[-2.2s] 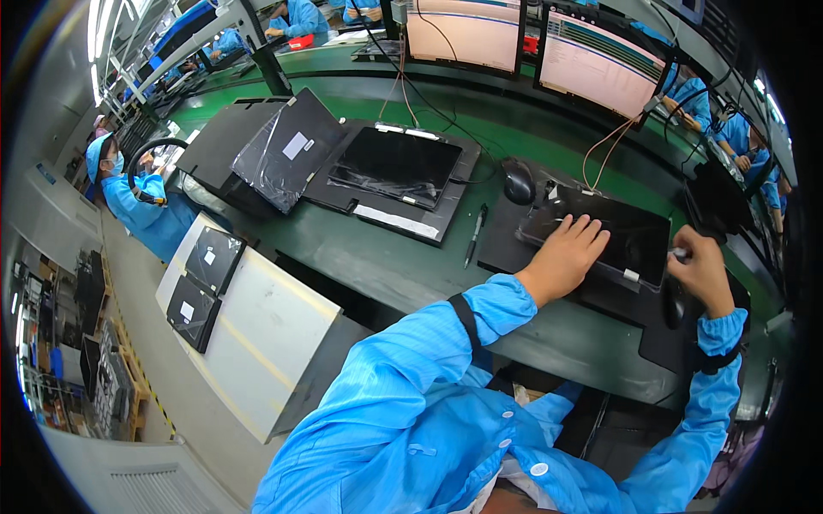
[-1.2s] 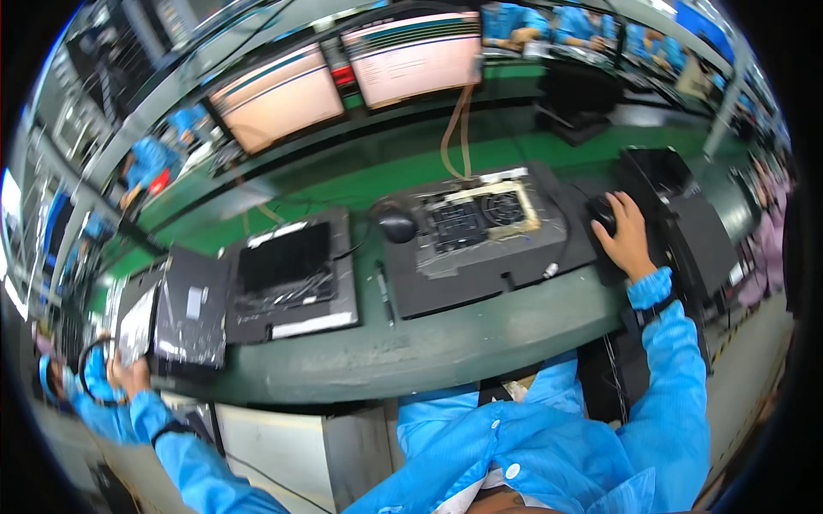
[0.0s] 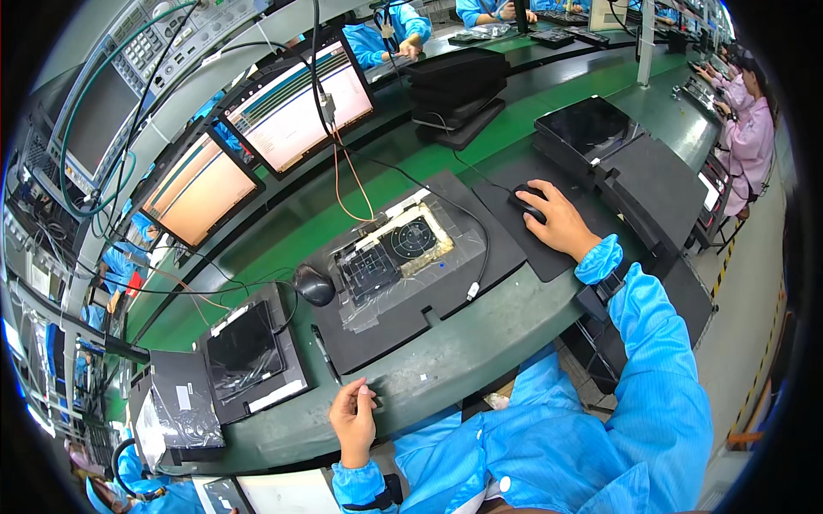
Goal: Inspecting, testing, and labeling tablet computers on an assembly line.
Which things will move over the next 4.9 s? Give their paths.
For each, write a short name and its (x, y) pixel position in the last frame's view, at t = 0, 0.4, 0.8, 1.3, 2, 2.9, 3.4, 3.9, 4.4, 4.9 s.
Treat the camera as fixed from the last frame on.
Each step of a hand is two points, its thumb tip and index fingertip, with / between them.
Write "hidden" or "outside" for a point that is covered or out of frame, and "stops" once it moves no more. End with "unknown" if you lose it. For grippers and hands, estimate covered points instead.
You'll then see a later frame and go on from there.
film-wrapped tablet: (586, 127) (586, 127) (562, 119) (367, 367) (318, 371) (399, 257) stops
black foam tray: (630, 177) (630, 177) (630, 177) (630, 177) (630, 177) (630, 177) (630, 177) (630, 177) (630, 177) (618, 158)
black cable with white plug: (473, 290) (473, 290) (473, 290) (474, 285) (382, 352) (465, 220) stops
left hand: (365, 388)/(365, 378) (358, 386)/(358, 377) (403, 374)/(422, 357) (349, 394)/(356, 370) (315, 399)/(315, 381) (437, 326)/(437, 320) (403, 318)/(355, 281) (397, 311)/(359, 282) (383, 312)/(352, 285) (448, 376)/(441, 349)

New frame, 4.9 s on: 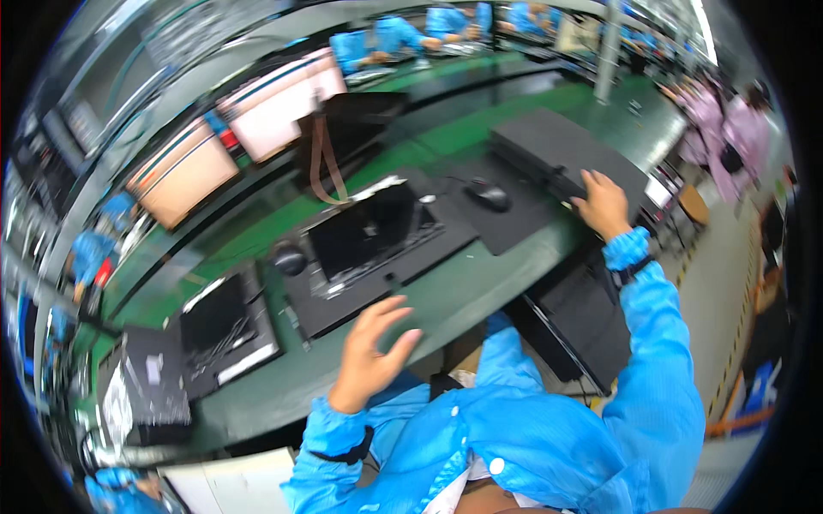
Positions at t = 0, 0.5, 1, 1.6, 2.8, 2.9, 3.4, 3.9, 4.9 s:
film-wrapped tablet: (116, 405) (116, 405) (116, 405) (126, 411) (216, 464) (239, 459) (256, 454) (265, 460) (269, 488)
black foam tray: (568, 157) (303, 381) (288, 511) outside stops
black pen: (297, 326) (297, 326) (297, 326) (297, 326) (330, 397) (287, 419) (331, 445) (321, 413) hidden
left hand: (414, 334)/(407, 308) (242, 489)/(262, 444) outside (122, 420)/(128, 431) (197, 494)/(189, 469) (226, 488)/(222, 462) (245, 484)/(243, 454) (250, 490)/(249, 465) (238, 446)/(212, 437)
right hand: (580, 196)/(589, 170) (450, 351)/(430, 361) (330, 489)/(311, 501) (323, 357)/(307, 337) (312, 383)/(302, 383) (297, 412)/(281, 415) (312, 462)/(305, 455) (312, 436)/(319, 441) (291, 327)/(294, 318)

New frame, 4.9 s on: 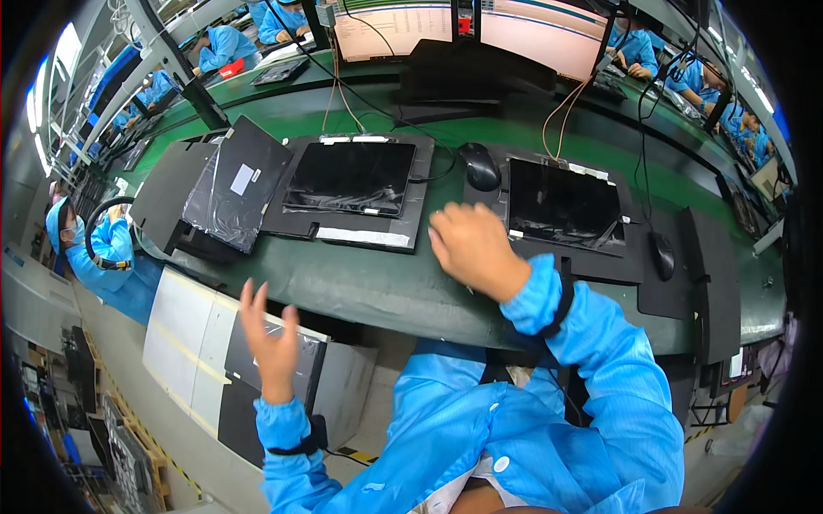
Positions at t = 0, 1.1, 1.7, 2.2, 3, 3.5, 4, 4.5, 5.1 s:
film-wrapped tablet: (273, 353) (273, 353) (273, 353) (273, 353) (273, 353) (237, 349) (215, 337) (212, 334) (194, 315)
film-wrapped tablet: (350, 177) (317, 327) (396, 312) (374, 322) (263, 452) (231, 399) (216, 402) (219, 403) (190, 378)
black foam tray: (251, 398) (251, 398) (251, 398) (251, 398) (251, 398) (239, 373) (217, 371) (215, 371) (194, 347)
black pen: hidden (424, 281) (470, 354) (457, 343) (432, 284) stops
left hand: (282, 312)/(260, 287) (281, 343)/(292, 322) (380, 332)/(374, 309) (370, 338)/(368, 320) (276, 435)/(228, 437) (269, 381)/(244, 368) (248, 373)/(221, 363) (261, 421)/(235, 417) (222, 403)/(201, 392)
right hand: (437, 237)/(447, 231) (436, 304)/(453, 300) (428, 351)/(425, 338) (413, 354)/(410, 349) (435, 317)/(463, 307) (491, 350)/(509, 350) (688, 353)/(700, 344) (568, 318)/(567, 308) (578, 329)/(577, 322)

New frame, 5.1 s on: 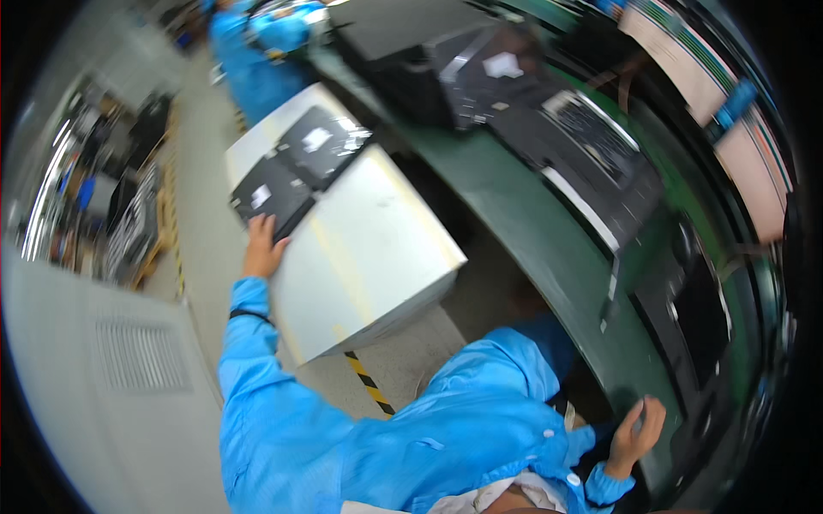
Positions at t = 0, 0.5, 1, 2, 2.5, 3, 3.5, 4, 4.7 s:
film-wrapped tablet: hidden hidden hidden hidden (695, 489) (702, 479) (667, 298) (557, 231) (557, 249)
black foam tray: hidden (703, 468) (724, 384) (366, 270) (390, 270) (436, 270) stops
left hand: (283, 240)/(269, 217) (264, 194)/(253, 174) (368, 206)/(423, 210) (398, 230)/(383, 205) (587, 252)/(596, 241) (623, 323)/(632, 318) (561, 279)/(571, 250) (473, 240)/(487, 223) (477, 257)/(486, 235)
right hand: (642, 407)/(646, 402) (674, 478)/(694, 492) (652, 502)/(664, 503) (622, 339)/(636, 320) (677, 467)/(690, 472) (680, 496)/(693, 489) (674, 289)/(699, 266) (653, 221)/(675, 204) (658, 225)/(676, 208)

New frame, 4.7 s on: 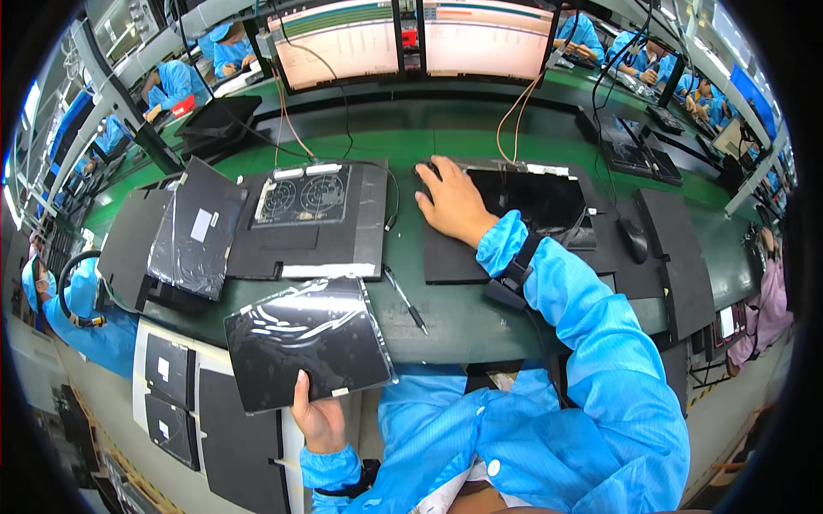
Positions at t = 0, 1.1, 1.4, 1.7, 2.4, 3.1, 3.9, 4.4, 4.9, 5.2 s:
film-wrapped tablet: (309, 343) (262, 352) (304, 388) (314, 391) (310, 341) (318, 207) (307, 199) stops
black foam tray: (676, 261) (676, 261) (676, 261) (676, 261) (676, 261) (676, 261) (695, 318) (663, 392) stops
black foam tray holding two tablets: (631, 146) (631, 146) (631, 146) (631, 146) (631, 146) (631, 146) (631, 146) (631, 146) (567, 137) (547, 133)
black cable with black plug: (388, 225) (372, 294) (353, 351) (353, 359) (371, 288) hidden hidden hidden hidden hidden
left hand: (298, 375)/(295, 352) (260, 387)/(248, 360) (284, 418)/(275, 398) (291, 420)/(284, 402) (284, 351)/(269, 331) (297, 250)/(263, 221) (390, 286)/(382, 261) (457, 335)/(464, 322) (475, 335)/(467, 343) (472, 322)/(465, 329)
right hand: (421, 196)/(422, 166) (394, 297)/(382, 284) (382, 343)/(359, 350) (384, 348)/(362, 357) (367, 328)/(356, 304) (350, 221)/(361, 226) (674, 411)/(696, 393) (614, 398)/(632, 384) (615, 151)/(627, 162) (588, 133)/(596, 150)

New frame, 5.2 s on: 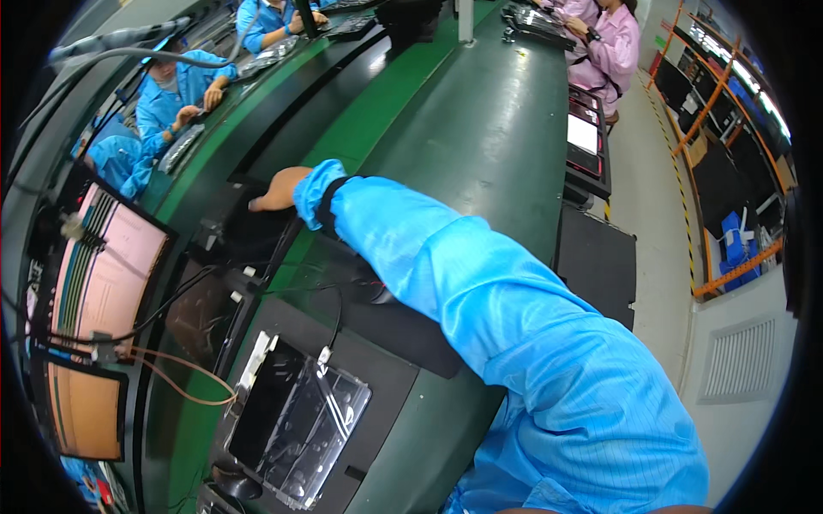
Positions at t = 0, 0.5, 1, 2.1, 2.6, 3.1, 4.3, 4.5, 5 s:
black foam tray holding two tablets: (225, 272) (229, 279) (323, 190) (488, 171) (493, 169) (490, 172) (472, 208) (472, 208) hidden
black cable with white plug: (324, 355) (324, 355) (324, 355) (324, 355) (324, 355) (324, 355) (324, 355) (312, 345) (302, 326)
left hand: (381, 502)/(385, 507) (382, 500)/(384, 506) outside outside outside outside outside (366, 486)/(316, 478) (334, 430)/(286, 423)
right hand: (249, 211)/(279, 196) (242, 215)/(261, 213) (387, 133)/(383, 144) (559, 204)/(569, 186) (538, 227)/(562, 207) (535, 230)/(565, 207) (475, 283)/(477, 259) (334, 336)/(310, 323) (312, 312)/(308, 306)

